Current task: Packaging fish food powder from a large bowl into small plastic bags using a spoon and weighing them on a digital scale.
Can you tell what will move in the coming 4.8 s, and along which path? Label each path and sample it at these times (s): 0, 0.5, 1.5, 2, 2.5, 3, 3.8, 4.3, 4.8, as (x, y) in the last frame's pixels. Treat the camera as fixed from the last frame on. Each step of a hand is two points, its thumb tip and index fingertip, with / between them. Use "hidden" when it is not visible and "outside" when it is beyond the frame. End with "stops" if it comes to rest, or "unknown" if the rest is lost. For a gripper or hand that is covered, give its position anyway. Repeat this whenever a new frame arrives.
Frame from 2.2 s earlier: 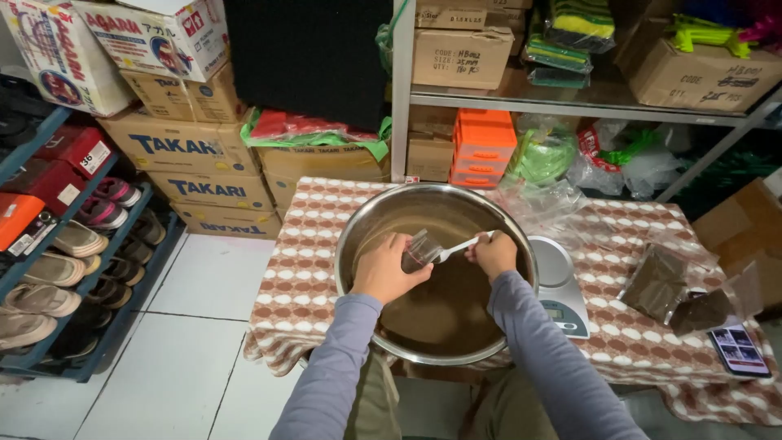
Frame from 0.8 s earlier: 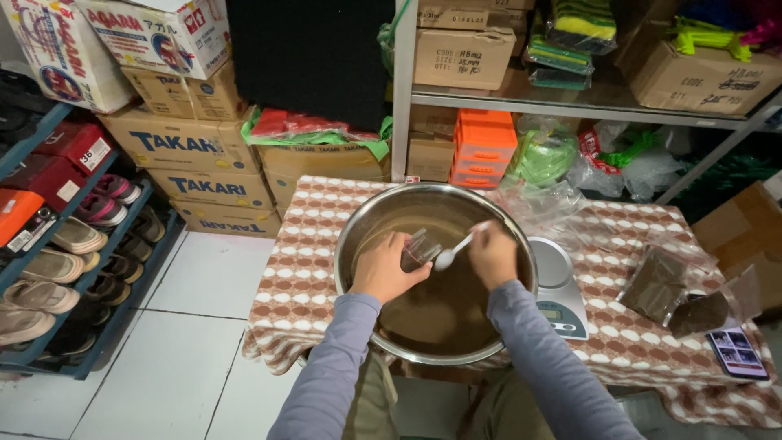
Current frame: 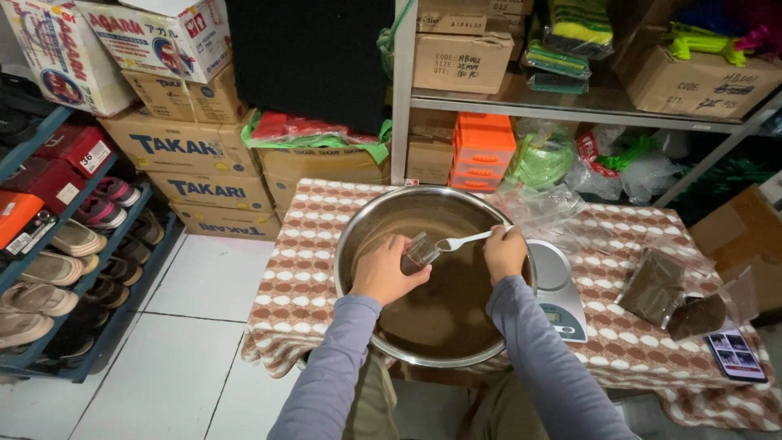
white plastic spoon: (472, 238) (451, 237) (456, 256) (480, 230) (455, 234) (442, 266) (483, 237) (446, 240) (443, 263)
right hand: (501, 226)/(496, 234) (476, 225)/(467, 225) (473, 246)/(467, 248) (512, 221)/(511, 228) (488, 222)/(477, 224) (450, 254)/(449, 265) (516, 227)/(512, 234) (473, 223)/(460, 230) (456, 248)/(454, 253)

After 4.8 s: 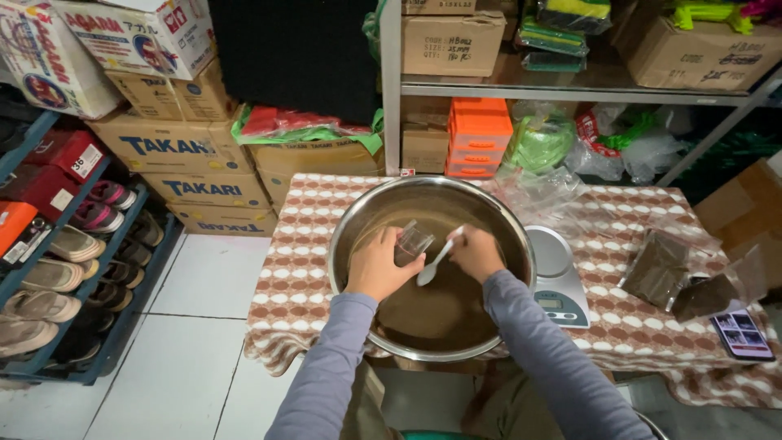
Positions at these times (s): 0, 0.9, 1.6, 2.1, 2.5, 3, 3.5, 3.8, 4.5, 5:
white plastic spoon: (441, 254) (481, 224) (475, 218) (453, 254) (474, 229) (436, 233) (445, 238) (455, 234) (459, 223) (476, 218)
right hand: (453, 239)/(452, 244) (512, 211)/(511, 219) (513, 207)/(495, 210) (462, 245)/(461, 245) (507, 214)/(501, 220) (462, 218)/(451, 222) (452, 235)/(450, 234) (480, 226)/(473, 229) (487, 213)/(477, 212) (507, 210)/(496, 212)

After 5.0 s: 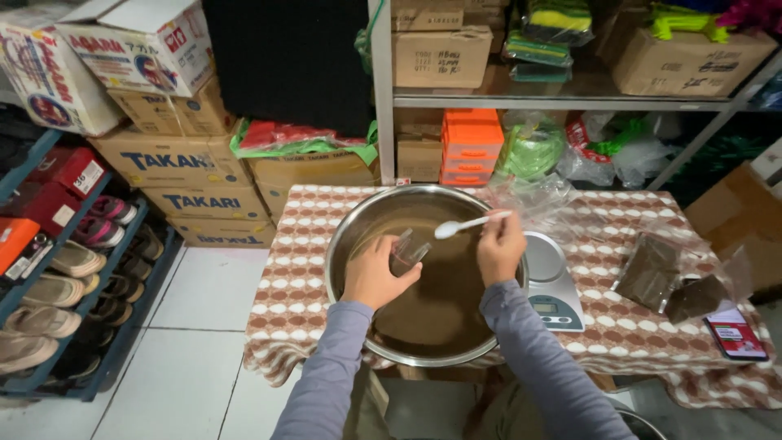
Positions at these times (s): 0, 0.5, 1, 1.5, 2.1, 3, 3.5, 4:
white plastic spoon: (470, 224) (445, 256) (445, 255) (444, 260) (442, 258) (443, 254) (442, 258) hidden
small clear zip bag: (408, 252) (405, 258) (424, 239) (424, 233) (423, 230) (422, 229) (420, 231) (419, 238)
left hand: (422, 267)/(397, 244) (421, 245)/(392, 224) (383, 246)/(378, 242) (390, 241)/(391, 257) (389, 237)/(389, 244) (384, 233)/(388, 239) (392, 234)/(373, 233) (443, 257)/(412, 209)
right hand: (500, 215)/(489, 217) (445, 232)/(450, 224) (450, 231)/(449, 228) (446, 235)/(446, 239) (452, 229)/(447, 235) (450, 228)/(448, 235) (442, 233)/(444, 241) (433, 248)/(426, 253)

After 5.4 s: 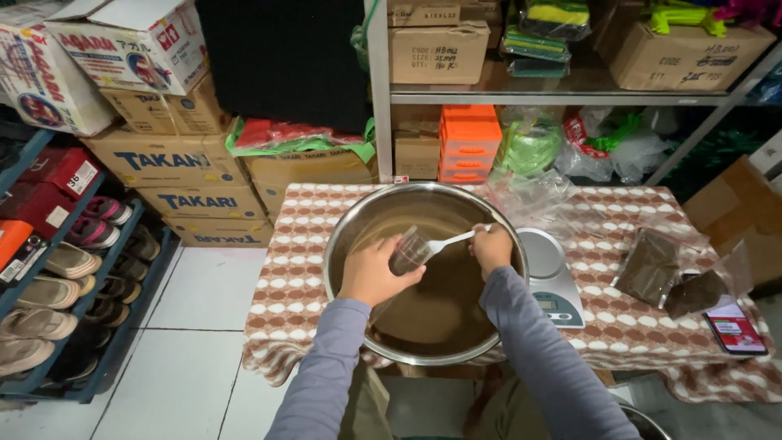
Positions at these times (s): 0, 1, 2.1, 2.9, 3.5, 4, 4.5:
white plastic spoon: (455, 240) (459, 238) (459, 232) (441, 264) (469, 229) (440, 238) (432, 257)
left hand: (425, 274)/(400, 238) (426, 276)/(399, 247) (427, 282)/(399, 256) (425, 275)/(397, 255) (426, 279)/(398, 255) (424, 276)/(395, 257) (421, 270)/(395, 246)
right hand: (479, 227)/(474, 230) (480, 221)/(477, 223) (486, 218)/(479, 218) (450, 247)/(449, 256) (498, 216)/(498, 220) (462, 221)/(455, 226) (439, 246)/(434, 256)

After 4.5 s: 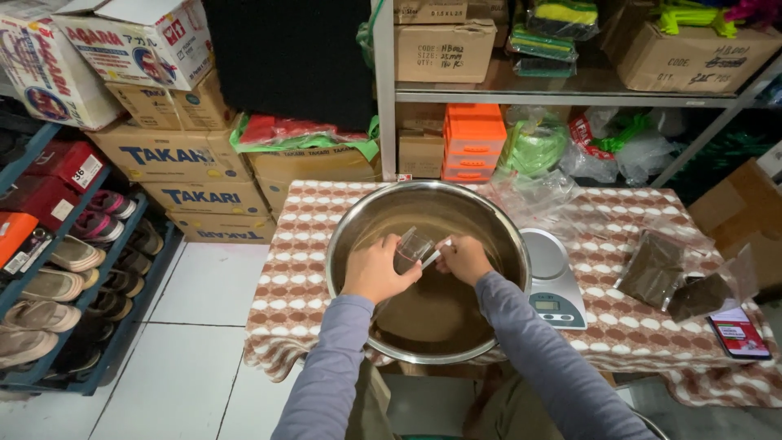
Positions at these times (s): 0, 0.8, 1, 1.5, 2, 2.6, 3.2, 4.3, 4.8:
white plastic spoon: (434, 255) (469, 225) (455, 231) (455, 249) (455, 249) (460, 231) (447, 253) (458, 233) (457, 253)
right hand: (441, 245)/(436, 255) (500, 215)/(496, 217) (475, 219)/(471, 218) (475, 230)/(472, 232) (472, 238)/(467, 240) (486, 216)/(480, 218) (460, 235)/(456, 238) (479, 216)/(476, 218) (473, 229)/(472, 231)

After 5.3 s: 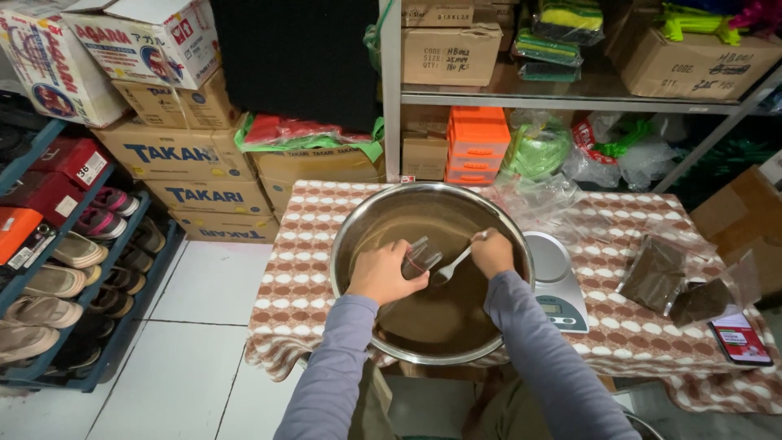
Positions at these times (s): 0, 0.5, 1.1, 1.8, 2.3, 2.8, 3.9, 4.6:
white plastic spoon: (459, 259) (475, 228) (473, 227) (456, 247) (473, 225) (471, 228) (473, 224) (446, 252)
right hand: (476, 235)/(476, 239) (507, 216)/(503, 219) (501, 213)/(495, 215) (477, 236)/(471, 240) (501, 215)/(499, 217) (498, 214)/(495, 216) (503, 215)/(500, 215) (445, 240)/(445, 240)

